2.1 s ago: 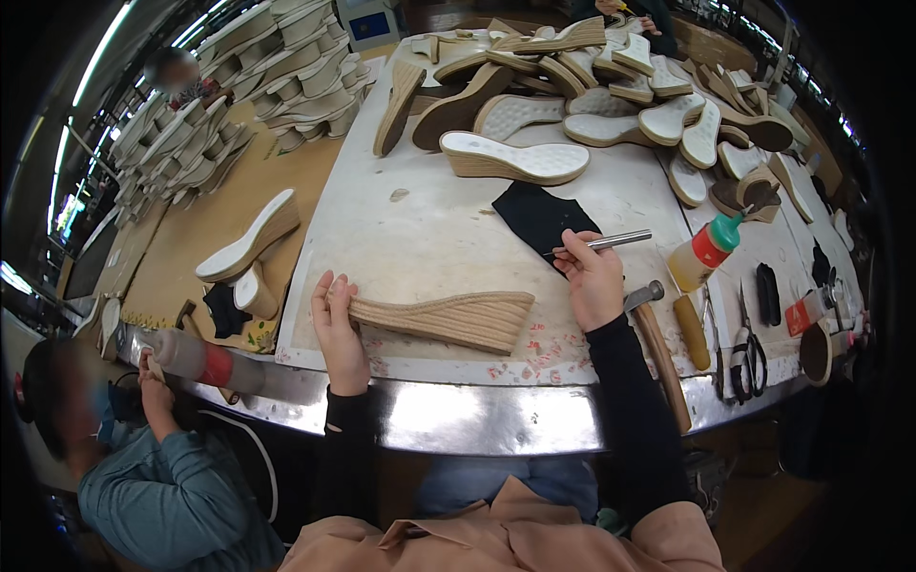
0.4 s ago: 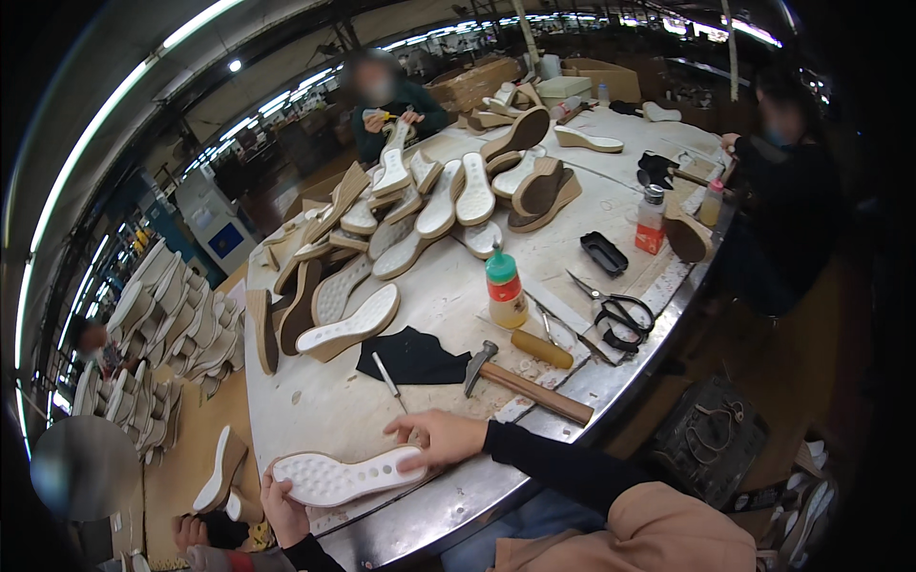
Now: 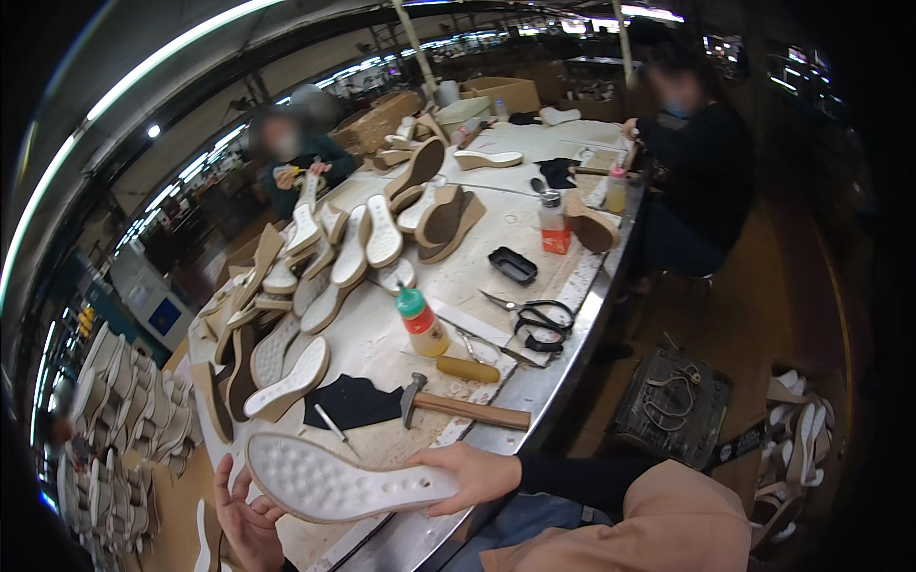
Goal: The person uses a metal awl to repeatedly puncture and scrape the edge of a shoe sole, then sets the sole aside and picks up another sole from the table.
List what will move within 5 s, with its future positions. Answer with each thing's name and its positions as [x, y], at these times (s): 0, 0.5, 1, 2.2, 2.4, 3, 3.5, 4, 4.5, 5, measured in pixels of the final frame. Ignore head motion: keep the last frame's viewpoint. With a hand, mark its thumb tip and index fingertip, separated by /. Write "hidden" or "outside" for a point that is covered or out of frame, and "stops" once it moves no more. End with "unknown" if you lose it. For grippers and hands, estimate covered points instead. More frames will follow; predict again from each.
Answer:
jute-wrapped wedge sole: [348, 483] [706, 275] hidden hidden hidden hidden hidden hidden hidden hidden
jute-wrapped wedge sole: [291, 383] [291, 383] [291, 383] [288, 386] [297, 377] [278, 492] [343, 499] [347, 491] stops
metal awl: [336, 429] [336, 429] [336, 429] [336, 429] [336, 429] [336, 429] [336, 429] [342, 420] [332, 416] [329, 449]
left hand: [233, 500]/[225, 454] [267, 458]/[266, 452] [267, 470]/[264, 459] [302, 475]/[297, 470] [289, 472]/[286, 469] [236, 492]/[238, 489] [275, 469]/[262, 463] [299, 482]/[256, 457] [307, 493]/[266, 456] [309, 499]/[268, 450]
right hand: [432, 515]/[405, 465] [697, 301]/[693, 304] [797, 345]/[813, 370] [310, 411]/[294, 398] [289, 403]/[262, 385] [315, 501]/[284, 512] [408, 503]/[370, 486] [358, 426]/[343, 400] [339, 440]/[331, 432] [331, 477]/[324, 461]

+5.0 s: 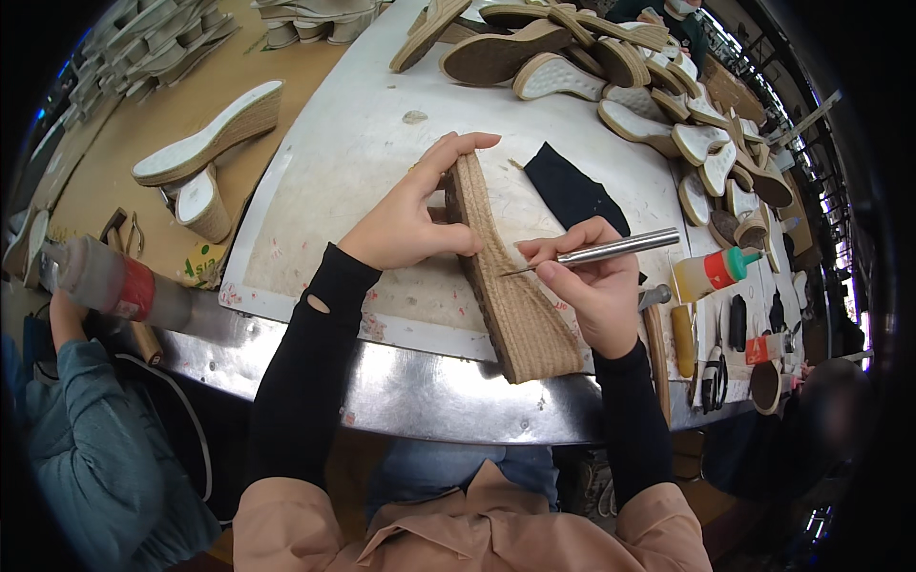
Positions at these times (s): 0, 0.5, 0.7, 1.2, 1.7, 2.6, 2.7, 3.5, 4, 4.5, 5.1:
jute-wrapped wedge sole: [504, 279] [506, 281] [505, 284] [501, 286] [499, 285] [491, 287] [491, 287] [493, 292] [491, 293] [486, 296] [480, 299]
metal awl: [598, 252] [586, 253] [587, 257] [588, 248] [584, 233] [610, 270] [610, 266] [611, 253] [610, 255] [609, 251] [591, 236]
left hand: [477, 247]/[495, 138] [483, 251]/[495, 138] [485, 254]/[497, 143] [480, 250]/[496, 145] [487, 258]/[496, 148] [481, 248]/[494, 151] [492, 254]/[489, 150] [490, 264]/[492, 159] [491, 268]/[489, 158] [491, 273]/[480, 157] [493, 279]/[481, 173]
right hand: [541, 266]/[562, 246] [530, 264]/[551, 251] [528, 263]/[552, 253] [534, 260]/[557, 242] [529, 253]/[552, 228] [538, 270]/[569, 253] [539, 266]/[567, 250] [549, 258]/[578, 238] [545, 260]/[573, 242] [554, 256]/[579, 236] [553, 246]/[565, 230]

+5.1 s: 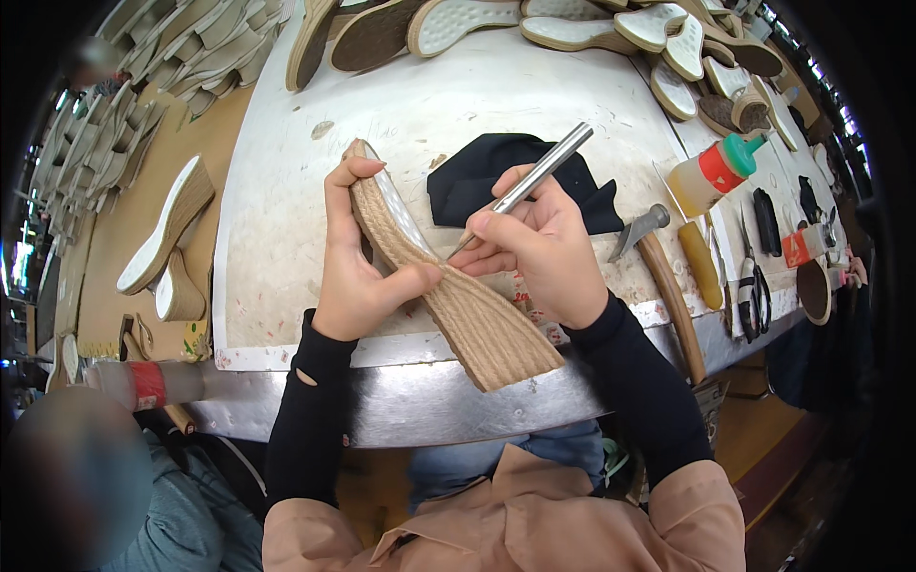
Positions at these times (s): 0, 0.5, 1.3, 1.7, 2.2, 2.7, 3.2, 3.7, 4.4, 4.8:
metal awl: [527, 184] [548, 192] [548, 201] [533, 199] [530, 202] [536, 200] [544, 203] [531, 213] [539, 211] [551, 210]
left hand: [428, 273]/[377, 166] [436, 275]/[436, 226] [428, 285]/[426, 267] [432, 276]/[420, 261] [431, 280]/[422, 265] [422, 279]/[425, 264] stops
right hand: [482, 214]/[497, 187] [485, 228]/[509, 192] [488, 231]/[509, 199] [483, 222]/[498, 200] [478, 226]/[495, 203] [483, 227]/[501, 199] [486, 229]/[509, 201] [488, 230]/[498, 210] [489, 232]/[506, 206] [484, 240]/[506, 209]

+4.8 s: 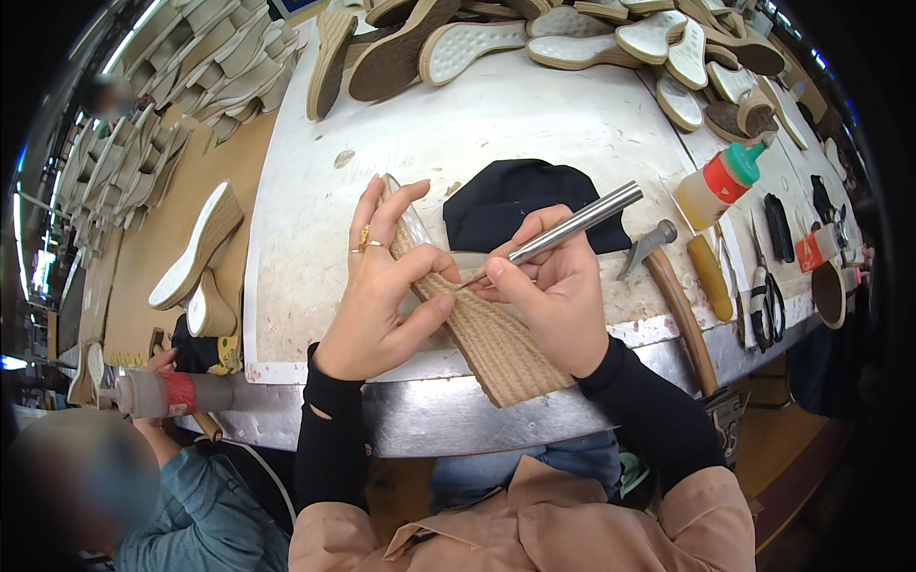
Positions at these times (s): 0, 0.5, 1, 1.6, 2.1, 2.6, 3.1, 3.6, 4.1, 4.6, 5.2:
metal awl: [555, 233] [547, 231] [541, 233] [531, 252] [521, 256] [526, 257] [533, 252] [566, 237] [571, 318] [569, 317] [566, 367]
left hand: [444, 296]/[446, 287] [448, 302]/[446, 289] [442, 306]/[442, 292] [433, 326]/[429, 305] [434, 322]/[432, 307] [435, 323]/[429, 309] [438, 313]/[443, 284] [450, 297]/[459, 259] [460, 302]/[457, 266] [458, 298]/[457, 266] [456, 296]/[455, 273]
right hand: [493, 264]/[514, 234] [493, 258]/[513, 231] [497, 256]/[511, 235] [485, 276]/[502, 258] [489, 275]/[496, 261] [489, 275]/[499, 261] [496, 268]/[508, 254] [506, 265]/[527, 239] [489, 307]/[509, 298] [484, 310]/[504, 302] [495, 329]/[496, 323]

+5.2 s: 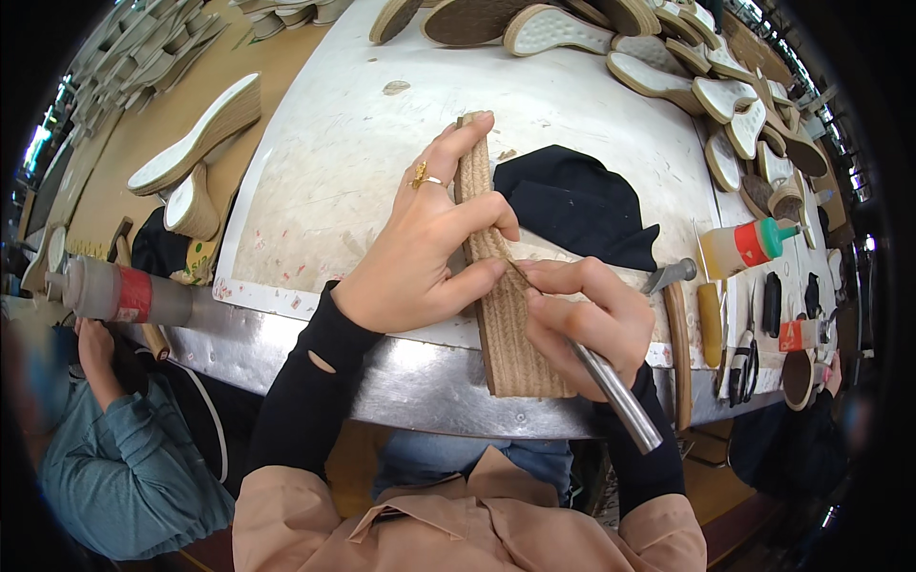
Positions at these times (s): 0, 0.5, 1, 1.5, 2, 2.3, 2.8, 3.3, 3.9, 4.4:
metal awl: [594, 366] [586, 370] [623, 288] [611, 343] [607, 351] [672, 250] [596, 248] [603, 252] [576, 251] [636, 290]
left hand: [494, 262]/[502, 238] [495, 257]/[504, 235] [500, 262]/[493, 127] [507, 250]/[519, 135] [507, 250]/[515, 146] [493, 273]/[509, 151] [484, 292]/[498, 152] [487, 290]/[498, 154] [491, 285]/[511, 155] [487, 291]/[511, 160]
right hand: [528, 309]/[538, 302] [527, 306]/[535, 303] [543, 271]/[579, 242] [546, 294]/[556, 287] [564, 284]/[575, 281] [609, 244]/[635, 214] [553, 262]/[569, 241] [551, 268]/[575, 246] [552, 259]/[556, 245] [556, 291]/[594, 264]

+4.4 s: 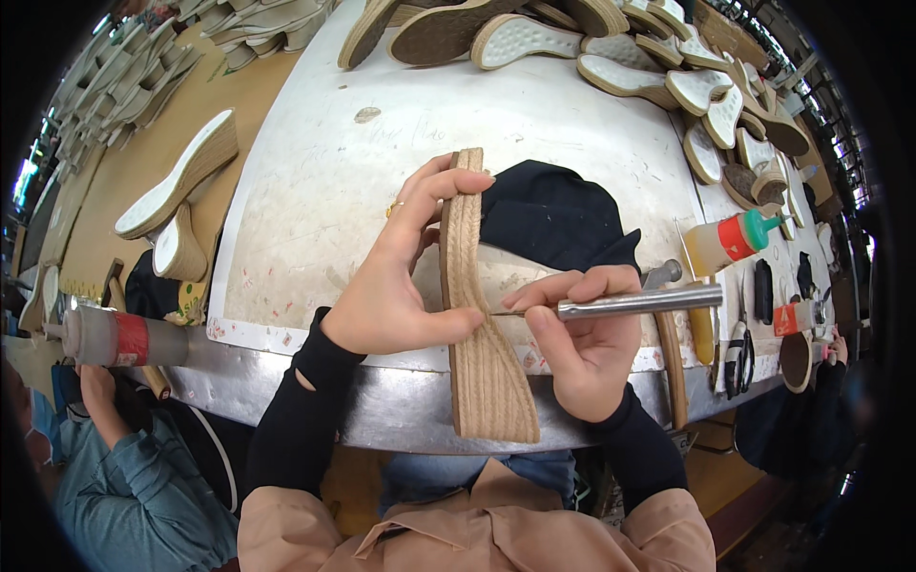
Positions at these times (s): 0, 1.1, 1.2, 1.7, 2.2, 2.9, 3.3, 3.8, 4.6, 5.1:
jute-wrapped wedge sole: [474, 310] [485, 308] [485, 309] [483, 309] [481, 310] [480, 308] [479, 308] [475, 317] [481, 319] [497, 316]
metal awl: [615, 303] [561, 264] [606, 267] [599, 266] [617, 294] [585, 270] [589, 262] [544, 269] [536, 265] [553, 265]
left hand: [468, 317]/[480, 185] [482, 325]/[507, 203] [482, 320]/[501, 196] [476, 315]/[486, 186] [477, 319]/[483, 185] [482, 314]/[479, 180] [479, 311]/[469, 173] [477, 317]/[493, 185] [481, 328]/[505, 195] [500, 319]/[491, 179]
right hand: [535, 311]/[571, 282] [543, 290]/[543, 255] [551, 300]/[573, 261] [551, 291]/[570, 255] [540, 309]/[574, 279] [543, 287]/[560, 269] [538, 286]/[560, 260] [531, 281]/[531, 257] [528, 288]/[513, 255] [552, 284]/[539, 251]

